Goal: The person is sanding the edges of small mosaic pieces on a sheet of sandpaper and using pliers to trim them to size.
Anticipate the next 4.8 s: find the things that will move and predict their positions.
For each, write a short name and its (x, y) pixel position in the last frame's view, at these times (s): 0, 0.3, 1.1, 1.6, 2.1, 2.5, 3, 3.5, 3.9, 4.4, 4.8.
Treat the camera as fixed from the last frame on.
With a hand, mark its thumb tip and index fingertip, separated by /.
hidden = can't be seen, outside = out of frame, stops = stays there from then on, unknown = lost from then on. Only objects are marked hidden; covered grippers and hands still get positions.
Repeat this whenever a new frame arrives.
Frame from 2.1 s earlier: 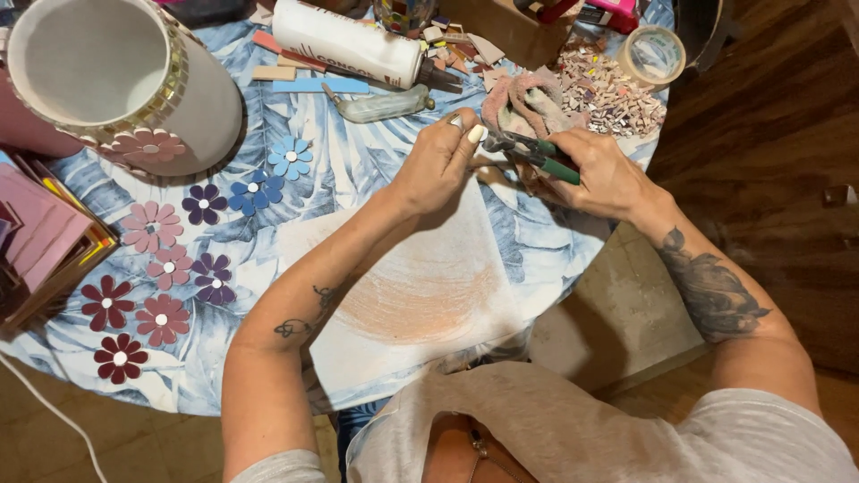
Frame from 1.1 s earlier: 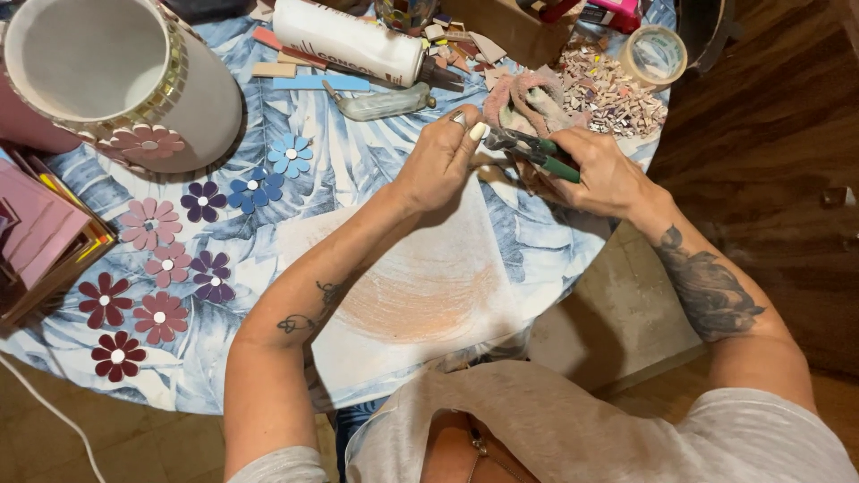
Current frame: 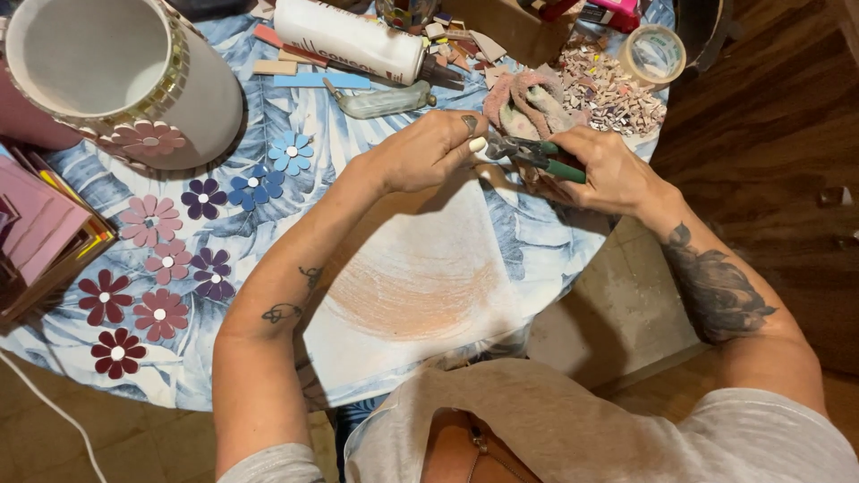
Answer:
small round white mosaic piece: (483, 142) (483, 143) (483, 133) (485, 131) (489, 131) (491, 137) (489, 137) (490, 146) (488, 141) (497, 120) (498, 119)
left hand: (475, 141)/(471, 153) (476, 143)/(468, 154) (476, 130)/(480, 148) (478, 130)/(480, 147) (483, 130)/(482, 144) (486, 138)/(483, 145) (474, 140)/(479, 147) (483, 148)/(486, 154) (476, 142)/(479, 152) (489, 122)/(488, 139) (484, 122)/(489, 143)

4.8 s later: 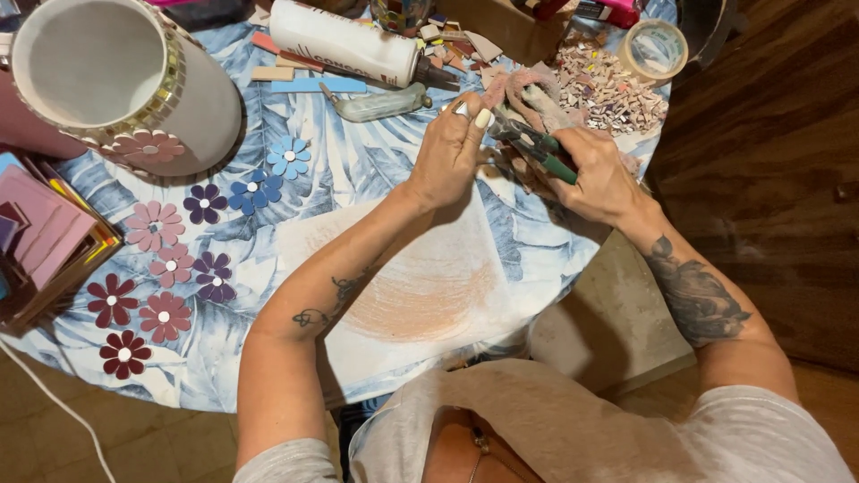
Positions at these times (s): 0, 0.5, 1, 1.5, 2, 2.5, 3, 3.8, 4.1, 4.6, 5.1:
green-handled tile nippers: (530, 142) (533, 144) (532, 148) (532, 147) (543, 133) (537, 143) (524, 169) (472, 93) (334, 68) (506, 105) (511, 127)
small round white mosaic piece: (490, 118) (492, 118) (490, 123) (488, 124) (472, 122) (462, 143) (462, 149) (404, 247) (380, 286) (352, 328) (367, 305)
left hand: (476, 121)/(483, 142) (484, 116)/(487, 142) (490, 119)/(476, 158) (481, 118)/(483, 140) (465, 121)/(470, 117) (442, 139)/(464, 135) (454, 149)/(464, 141) (415, 229)/(415, 221) (378, 290)/(382, 277) (349, 335)/(348, 317) (368, 313)/(363, 296)
right hand: (550, 171)/(549, 147) (546, 163)/(553, 161) (552, 173)/(544, 147) (550, 176)/(546, 154) (552, 168)/(554, 140) (550, 177)/(551, 148) (544, 198)/(544, 173) (464, 132)/(474, 89) (330, 35)/(332, 58) (491, 136)/(532, 89) (411, 264)/(406, 288)

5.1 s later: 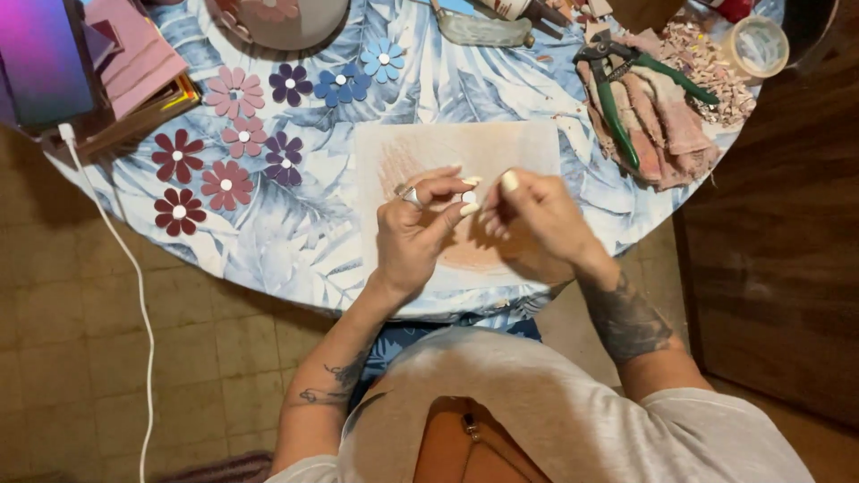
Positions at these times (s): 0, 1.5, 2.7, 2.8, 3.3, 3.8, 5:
left hand: (469, 205)/(467, 188) (494, 301)/(489, 256) (492, 323)/(486, 260) (494, 325)/(487, 260) (494, 294)/(483, 249) (468, 227)/(469, 202) (481, 300)/(469, 250)
right hand: (508, 176)/(491, 203) (511, 230)/(522, 224) (409, 163)/(420, 165) (397, 145)/(409, 146) (530, 196)/(529, 193) (471, 208)/(476, 226) (458, 196)/(463, 195)

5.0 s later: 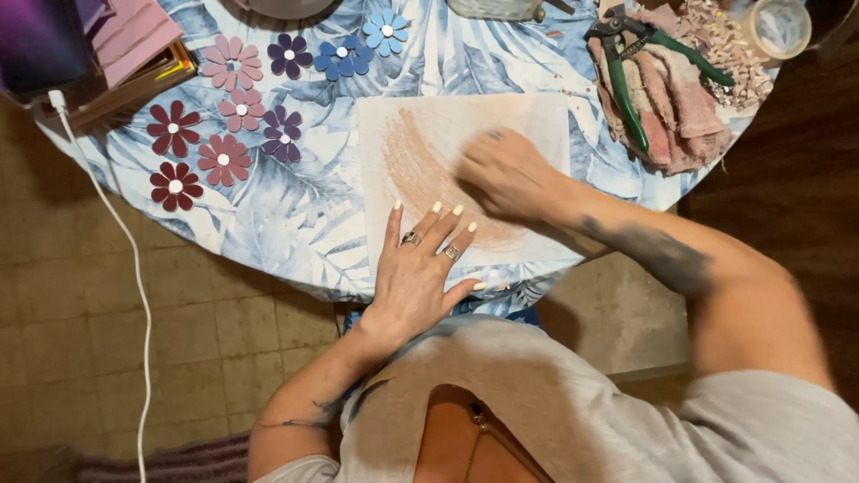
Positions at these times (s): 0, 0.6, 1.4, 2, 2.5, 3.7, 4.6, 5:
small round white mosaic piece: hidden hidden (480, 188) (492, 204) hidden hidden (469, 193) hidden
left hand: (482, 282)/(471, 231) (483, 289)/(471, 231) (471, 216)/(466, 175) (479, 228)/(478, 201) (477, 267)/(460, 217) (478, 265)/(458, 211) (466, 205)/(462, 185) (471, 261)/(460, 221)
right hand: (461, 176)/(466, 175) (402, 120)/(412, 124) (483, 188)/(480, 203) (501, 206)/(508, 209) (408, 117)/(419, 120) (557, 174)/(562, 172) (471, 190)/(465, 200) (508, 205)/(507, 203)

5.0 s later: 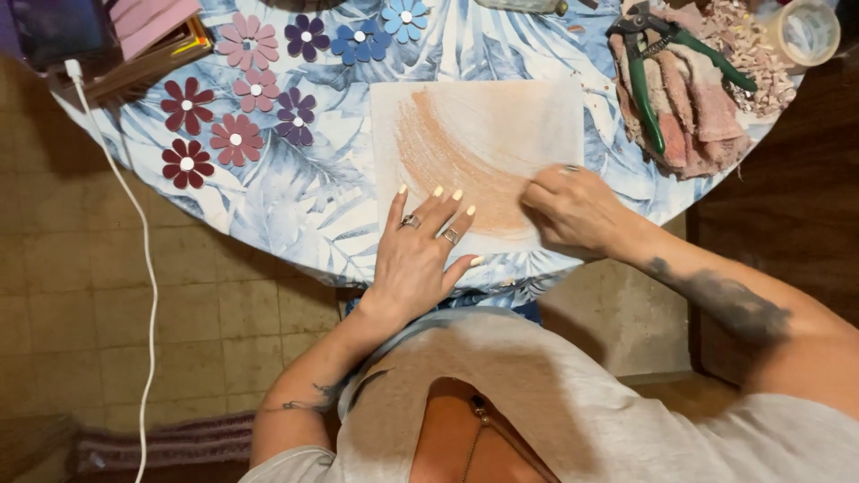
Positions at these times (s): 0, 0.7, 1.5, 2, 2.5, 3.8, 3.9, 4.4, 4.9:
small round white mosaic piece: hidden hidden hidden (474, 171) hidden hidden hidden (494, 184) (509, 189)
left hand: (481, 255)/(472, 213) (484, 268)/(468, 215) (478, 242)/(466, 197) (472, 187)/(473, 159) (485, 249)/(479, 207) (487, 276)/(474, 215) (489, 278)/(474, 216) (489, 212)/(481, 173) (476, 223)/(469, 192)
right hand: (520, 200)/(519, 198) (543, 204)/(545, 201) (545, 169)/(551, 168) (474, 168)/(479, 190) (542, 208)/(553, 202) (446, 167)/(454, 167) (514, 205)/(517, 202) (495, 182)/(501, 200) (514, 190)/(523, 193)

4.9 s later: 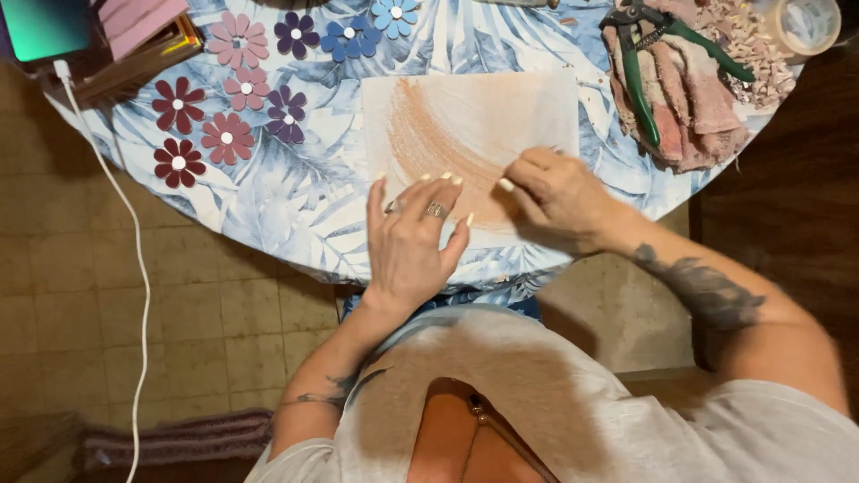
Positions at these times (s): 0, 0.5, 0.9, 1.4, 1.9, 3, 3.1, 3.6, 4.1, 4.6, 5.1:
small round white mosaic piece: (501, 185) (499, 181) (497, 177) (495, 171) (485, 172) hidden hidden (469, 171) (479, 168) (489, 165) (497, 162)
left hand: (466, 220)/(459, 188) (468, 245)/(455, 204) (469, 245)/(453, 205) (482, 192)/(488, 156) (479, 186)/(481, 164) (471, 251)/(458, 204) (464, 230)/(454, 188) (461, 186)/(465, 158) (467, 230)/(455, 189) (464, 242)/(452, 191) (470, 205)/(461, 162)
right hand: (506, 186)/(515, 189) (391, 106)/(410, 111) (574, 154)/(573, 150) (496, 163)/(486, 182) (486, 164)/(474, 181) (531, 183)/(525, 176) (528, 171)/(524, 159) (470, 160)/(471, 183) (541, 192)/(549, 189) (425, 120)/(443, 115) (506, 158)/(510, 169)

